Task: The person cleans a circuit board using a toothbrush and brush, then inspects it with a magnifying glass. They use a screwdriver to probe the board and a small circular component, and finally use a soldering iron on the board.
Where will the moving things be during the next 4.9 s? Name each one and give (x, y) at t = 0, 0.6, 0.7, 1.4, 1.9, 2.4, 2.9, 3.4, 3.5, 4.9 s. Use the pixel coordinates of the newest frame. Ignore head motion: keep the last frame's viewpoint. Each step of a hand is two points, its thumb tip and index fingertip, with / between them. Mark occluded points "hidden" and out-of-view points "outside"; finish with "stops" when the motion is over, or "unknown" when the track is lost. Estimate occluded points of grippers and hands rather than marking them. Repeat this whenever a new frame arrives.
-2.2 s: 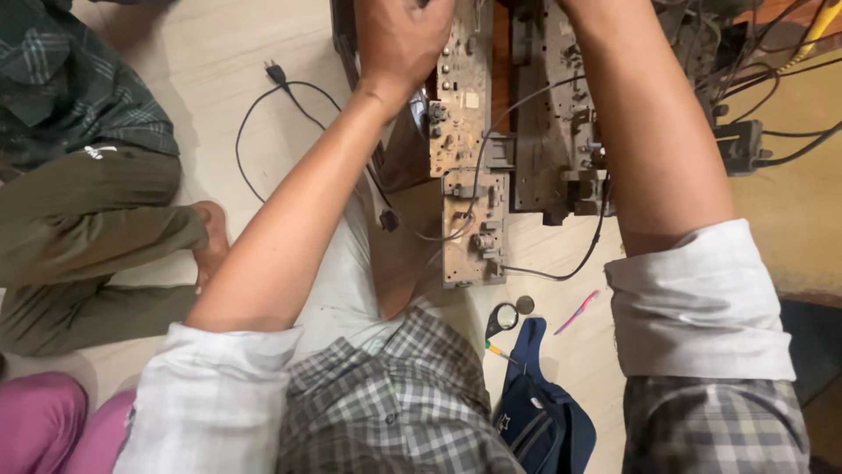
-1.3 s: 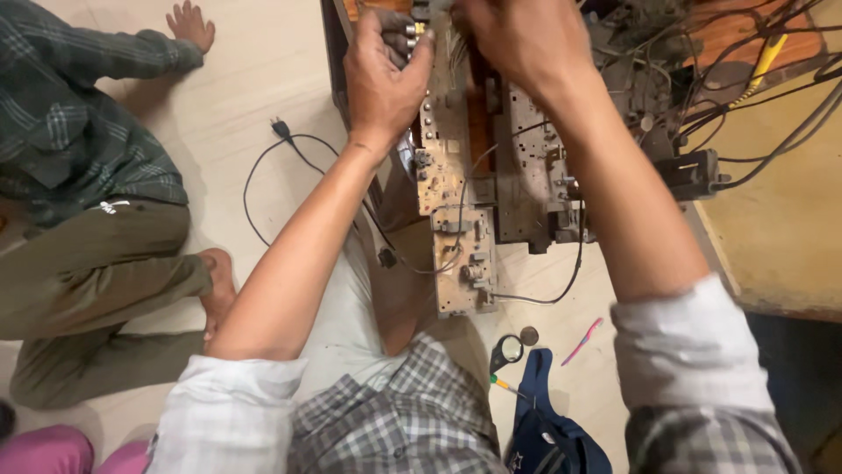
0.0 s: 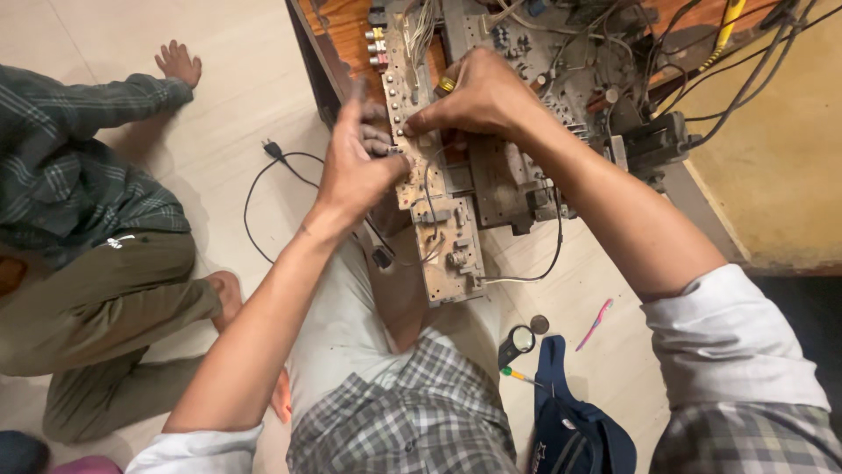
long yellow circuit board with AV jacks: (416, 105) (416, 108) (415, 109) (416, 102) (419, 104) (414, 101) (410, 105) (403, 102) (402, 102) (399, 115)
small yellow screwdriver: (447, 84) (447, 83) (448, 84) (458, 87) (454, 89) (456, 84) (455, 28) outside outside outside
left hand: (401, 158)/(361, 70) (396, 44)/(369, 20) (398, 45)/(368, 21) (400, 35)/(375, 48) (403, 36)/(378, 53) (394, 48)/(370, 49) (391, 52)/(365, 33) (396, 74)/(370, 64) (394, 76)/(367, 65) (392, 69)/(356, 68)
right hand: (417, 127)/(455, 93) (416, 129)/(441, 119) (417, 129)/(443, 119) (425, 123)/(434, 108) (425, 124)/(447, 95) (439, 100)/(438, 94) (436, 38)/(439, 20) outside outside (413, 4)/outside

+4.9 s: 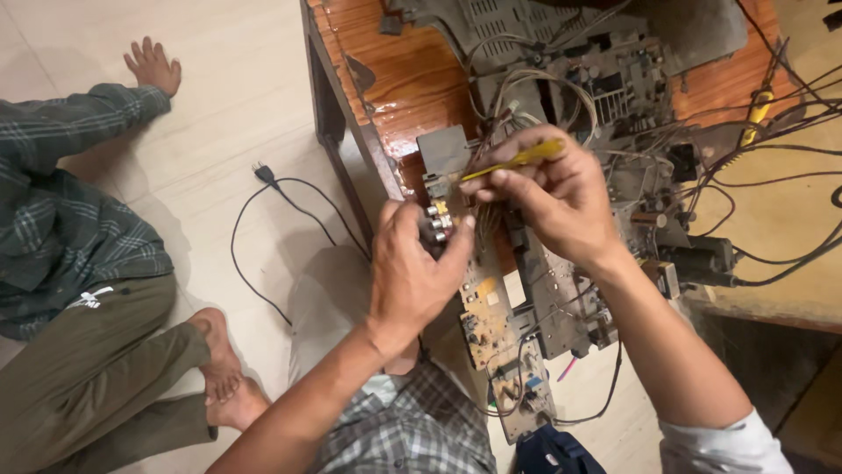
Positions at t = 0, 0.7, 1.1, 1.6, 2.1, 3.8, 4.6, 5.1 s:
long yellow circuit board with AV jacks: (474, 274) (476, 267) (475, 265) (474, 263) (470, 255) hidden hidden (464, 293)
small yellow screwdriver: (516, 161) (500, 172) (497, 171) (494, 181) (487, 169) (618, 449) (500, 447) (500, 447)
pink toothbrush: (567, 369) (567, 369) (567, 369) (567, 369) (567, 369) (567, 369) (567, 369) (611, 373)
left hand: (467, 222)/(425, 214) (422, 169)/(436, 208) (425, 170)/(438, 211) (423, 172)/(436, 212) (461, 221)/(442, 224) unknown
right hand: (504, 173)/(504, 158) (479, 184)/(474, 174) (478, 183)/(476, 173) (473, 186)/(470, 178) (469, 181)/(466, 168) (599, 429)/(594, 424) (562, 408)/(562, 402) (598, 370)/(622, 373)

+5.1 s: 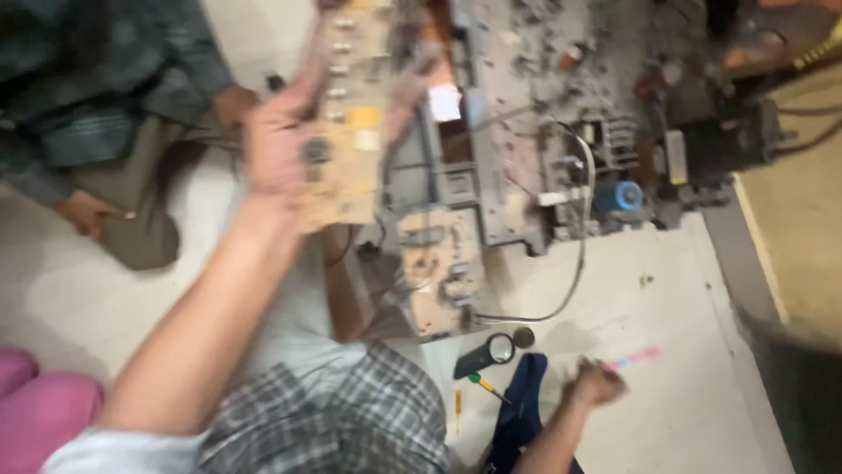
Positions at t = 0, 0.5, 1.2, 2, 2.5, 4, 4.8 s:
long yellow circuit board with AV jacks: (353, 79) (381, 23) (386, 2) outside (386, 19) outside (350, 20)
pink toothbrush: (621, 362) (427, 227) (494, 183) (447, 219) (470, 183) (672, 173) (492, 159)
left hand: (301, 68)/(351, 32) outside outside outside outside outside outside
right hand: (599, 347)/(630, 356) (421, 311)/(432, 270) (459, 241)/(454, 219) (467, 254)/(462, 238) (471, 202)/(454, 190) (637, 203)/(649, 179) (489, 170)/(497, 185)

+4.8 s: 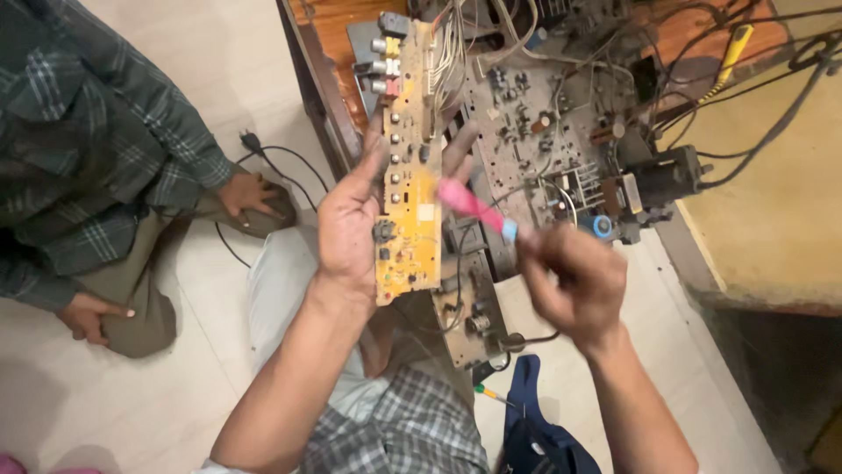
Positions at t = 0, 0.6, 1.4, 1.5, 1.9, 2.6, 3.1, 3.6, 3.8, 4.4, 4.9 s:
long yellow circuit board with AV jacks: (412, 165) (414, 178) (422, 174) (416, 180) (422, 185) (424, 188) (439, 193) (403, 185) (391, 186) (393, 185) (375, 198)
pink toothbrush: (500, 224) (450, 218) (429, 206) (434, 248) (445, 277) (467, 261) (467, 182) (523, 210) (660, 314) (534, 300) (534, 300)
paintbrush with dark red handle: hidden hidden hidden hidden hidden hidden hidden hidden outside outside (44, 440)
left hand: (378, 143)/(408, 88) (377, 164)/(406, 104) (385, 170)/(404, 111) (378, 165)/(398, 105) (383, 167)/(405, 111) (386, 176)/(405, 116) (417, 186)/(418, 124) (363, 150)/(401, 119) (350, 150)/(389, 117) (354, 148)/(395, 125) (312, 143)/(356, 118)
right hand: (515, 246)/(525, 258) (469, 253)/(472, 251) (438, 282)/(442, 268) (443, 297)/(447, 280) (470, 305)/(470, 295) (484, 295)/(491, 282) (471, 232)/(476, 220) (546, 276)/(558, 249) (616, 331)/(615, 327) (572, 312)/(579, 317) outside

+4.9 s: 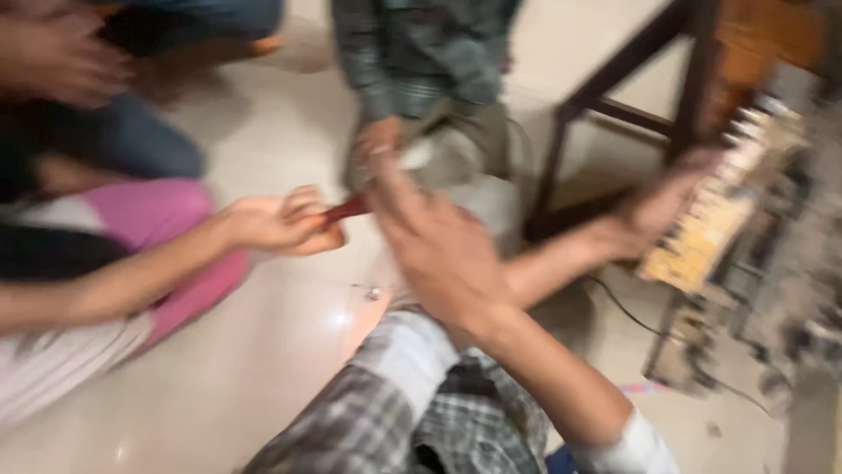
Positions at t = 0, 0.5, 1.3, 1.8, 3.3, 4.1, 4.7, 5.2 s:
long yellow circuit board with AV jacks: (717, 204) (713, 215) (748, 195) (802, 193) (807, 185) (676, 220) (655, 240) (675, 233)
paintbrush with dark red handle: (362, 204) outside outside outside outside outside outside outside
left hand: (721, 138)/(755, 142) (741, 127)/(791, 152) (789, 105)/(811, 109) outside (841, 88)/outside (760, 133)/(780, 172) (738, 169)/(756, 209) (773, 163)/(796, 187)
right hand: (414, 241)/(380, 189) outside outside outside outside outside outside outside

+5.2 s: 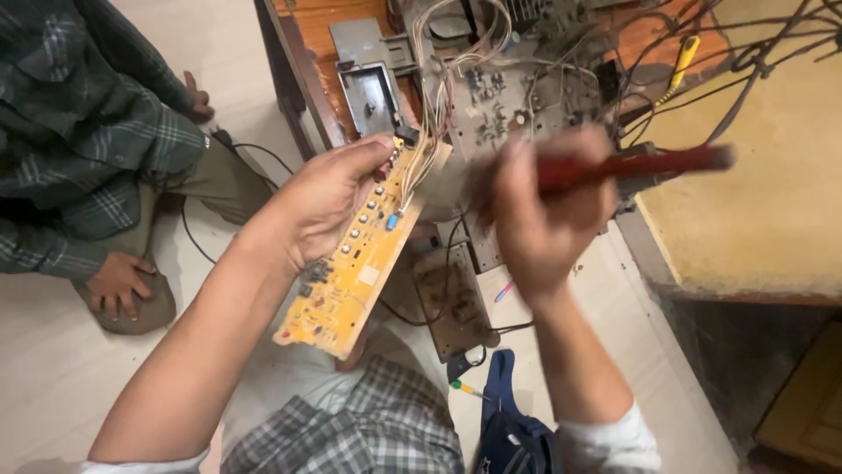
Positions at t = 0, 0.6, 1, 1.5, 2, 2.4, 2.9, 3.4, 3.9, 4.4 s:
long yellow circuit board with AV jacks: (368, 248) (413, 254) (425, 228) (417, 217) (406, 180) (405, 197) (407, 200) (406, 201) (417, 204) (414, 221)
paintbrush with dark red handle: (566, 171) (719, 165) (698, 197) (578, 81) (502, 230) (591, 209) (603, 226) (511, 71) (690, 89) (622, 191)
left hand: (390, 145)/(423, 150) (387, 125)/(435, 127) (396, 122)/(436, 112) (393, 121)/(420, 87) (371, 100)/(408, 73) (362, 105)/(396, 96) (361, 108)/(412, 105) (359, 108)/(405, 91) (420, 158)/(394, 92) (454, 231)/(427, 132)
right hand: (517, 115)/(530, 139) (709, 173)/(674, 164) (659, 218)/(660, 201) (507, 78)/(493, 80) (475, 202)/(475, 196) (497, 219)/(508, 208) (550, 202)/(558, 197) (477, 47)/(479, 46) (644, 59)/(661, 50) (561, 182)/(584, 161)

